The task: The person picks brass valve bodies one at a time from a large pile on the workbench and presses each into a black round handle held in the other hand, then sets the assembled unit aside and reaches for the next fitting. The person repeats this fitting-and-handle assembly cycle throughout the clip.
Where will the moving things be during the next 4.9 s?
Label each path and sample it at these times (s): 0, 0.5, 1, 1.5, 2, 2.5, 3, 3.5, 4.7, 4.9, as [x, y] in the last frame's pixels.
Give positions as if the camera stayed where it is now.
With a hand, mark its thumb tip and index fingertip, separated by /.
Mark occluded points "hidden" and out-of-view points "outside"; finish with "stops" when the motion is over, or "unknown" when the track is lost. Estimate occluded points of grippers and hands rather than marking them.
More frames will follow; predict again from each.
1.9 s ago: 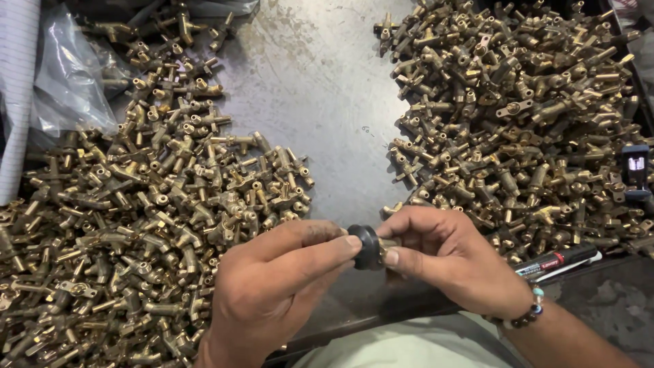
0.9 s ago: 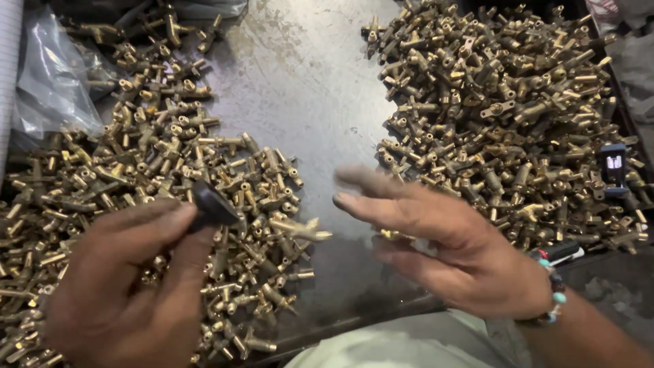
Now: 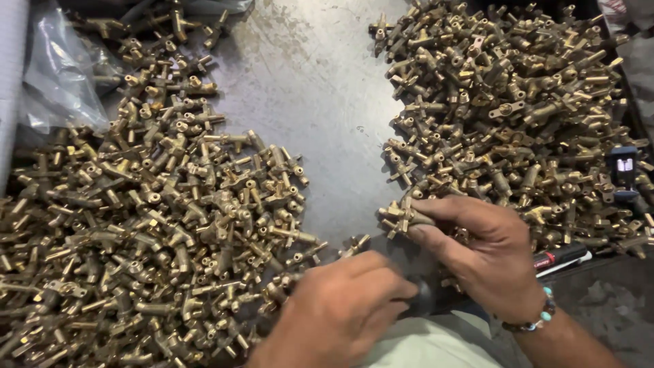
black round handle: [419, 296] [350, 224] [379, 244] [381, 248] [230, 200] [339, 225] [377, 239] [380, 240] [347, 254] [360, 267]
brass valve body: [407, 218] [401, 220] [400, 243] [397, 247] [285, 221] hidden hidden hidden hidden hidden
brass valve body: hidden hidden hidden hidden [396, 226] [400, 229] [407, 238] [402, 238] [333, 227] hidden
left hand: [400, 309]/[402, 291] [338, 244]/[332, 226] [361, 259]/[359, 237] [355, 251]/[358, 237] [226, 223]/[206, 207] [323, 243]/[318, 220] [356, 257]/[358, 236] [367, 258]/[364, 237] [332, 272]/[330, 258] [342, 282]/[344, 266]
right hand: [419, 230]/[415, 207] [422, 228]/[412, 210] [410, 257]/[407, 233] [408, 248]/[399, 241] [398, 220]/[389, 176] [407, 245]/[412, 230] [422, 240]/[403, 235] [418, 242]/[402, 235] [389, 246]/[375, 211] [387, 218]/[380, 188]

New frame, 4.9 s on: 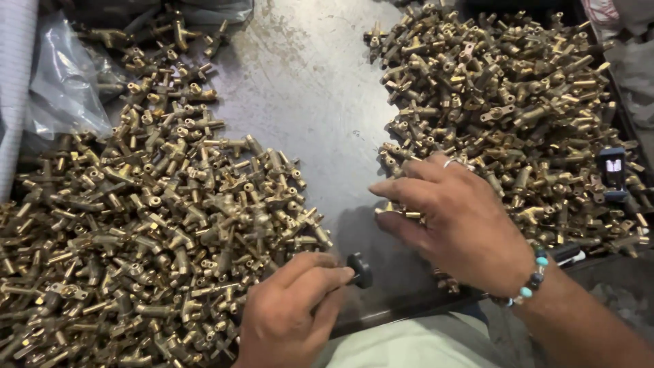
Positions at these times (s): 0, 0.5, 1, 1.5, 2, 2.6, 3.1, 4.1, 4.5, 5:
black round handle: [359, 270] [367, 264] [358, 247] [361, 244] [360, 238] [363, 250] [362, 251] [352, 253] [343, 242] [336, 227]
brass valve body: [394, 212] [392, 217] [390, 229] [384, 237] [384, 234] [383, 248] [383, 250] hidden hidden hidden
brass valve body: hidden hidden [394, 170] [394, 170] [394, 170] [394, 170] [394, 170] [377, 170] [352, 183] [369, 213]
left hand: [341, 285]/[342, 269] [353, 281]/[352, 264] [343, 265]/[340, 247] [347, 261]/[344, 242] [346, 254]/[343, 232] [349, 260]/[344, 239] [346, 266]/[343, 241] [334, 271]/[332, 251] [331, 258]/[325, 240] [323, 246]/[314, 227]
right hand: [385, 222]/[377, 192] [383, 225]/[394, 208] [414, 214]/[399, 220] [404, 223]/[396, 239] [410, 218]/[397, 228] [395, 260]/[385, 243] [392, 255]/[388, 260] [364, 186]/[394, 170] [358, 179]/[370, 172] [383, 220]/[374, 201]

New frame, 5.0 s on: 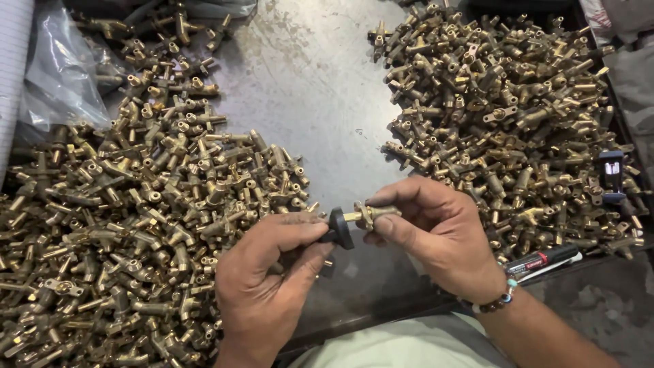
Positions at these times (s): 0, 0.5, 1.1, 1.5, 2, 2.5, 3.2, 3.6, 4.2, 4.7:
black round handle: [339, 228] [344, 239] [350, 236] [309, 237] [346, 228] [343, 222] [355, 235] [223, 228] [307, 223] [348, 212]
brass valve body: [372, 215] [363, 235] [374, 228] hidden hidden hidden hidden hidden hidden hidden
brass valve body: [402, 154] [402, 154] [402, 154] [392, 155] [380, 155] [378, 213] [379, 227] [278, 180] hidden hidden
brass valve body: hidden hidden hidden hidden hidden [385, 139] [385, 139] [377, 146] [367, 156] [372, 202]
left hand: [326, 247]/[318, 228] [324, 251]/[318, 227] [331, 250]/[331, 234] [301, 259]/[288, 248] [334, 248]/[324, 231] [328, 240]/[320, 223] [334, 253]/[334, 233] [226, 255]/[202, 243] [296, 244]/[285, 229] [334, 230]/[330, 212]
right hand: [386, 222]/[377, 203] [375, 245]/[370, 228] [380, 230]/[369, 226] [338, 199]/[332, 129] [379, 155]/[393, 148] [399, 218]/[386, 201] [390, 228]/[377, 221] [370, 171]/[359, 132] [373, 165]/[378, 139] [391, 196]/[373, 204]

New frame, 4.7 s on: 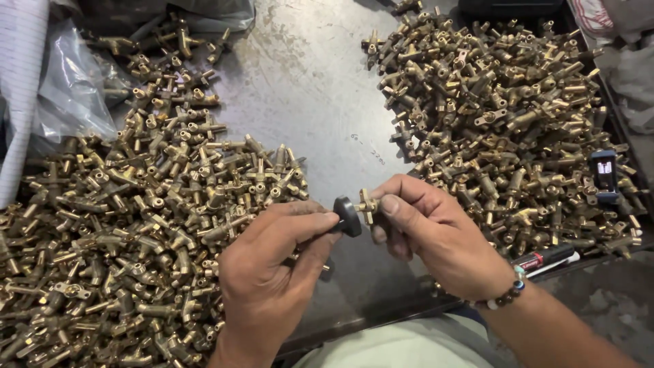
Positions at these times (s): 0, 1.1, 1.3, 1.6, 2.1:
black round handle: [346, 217] [214, 209] [219, 219] [284, 216] [341, 211]
brass valve body: [371, 206] [261, 210] hidden hidden hidden
brass valve body: [404, 138] [404, 138] [404, 138] [399, 143] [379, 198]
left hand: [334, 234]/[328, 216] [220, 233]/[200, 228] [212, 241]/[187, 231] [272, 236]/[257, 224] [325, 231]/[318, 211]
right hand: [390, 201]/[373, 209] [309, 278]/[319, 149] [391, 160]/[409, 125] [399, 157]/[415, 146] [396, 201]/[382, 192]

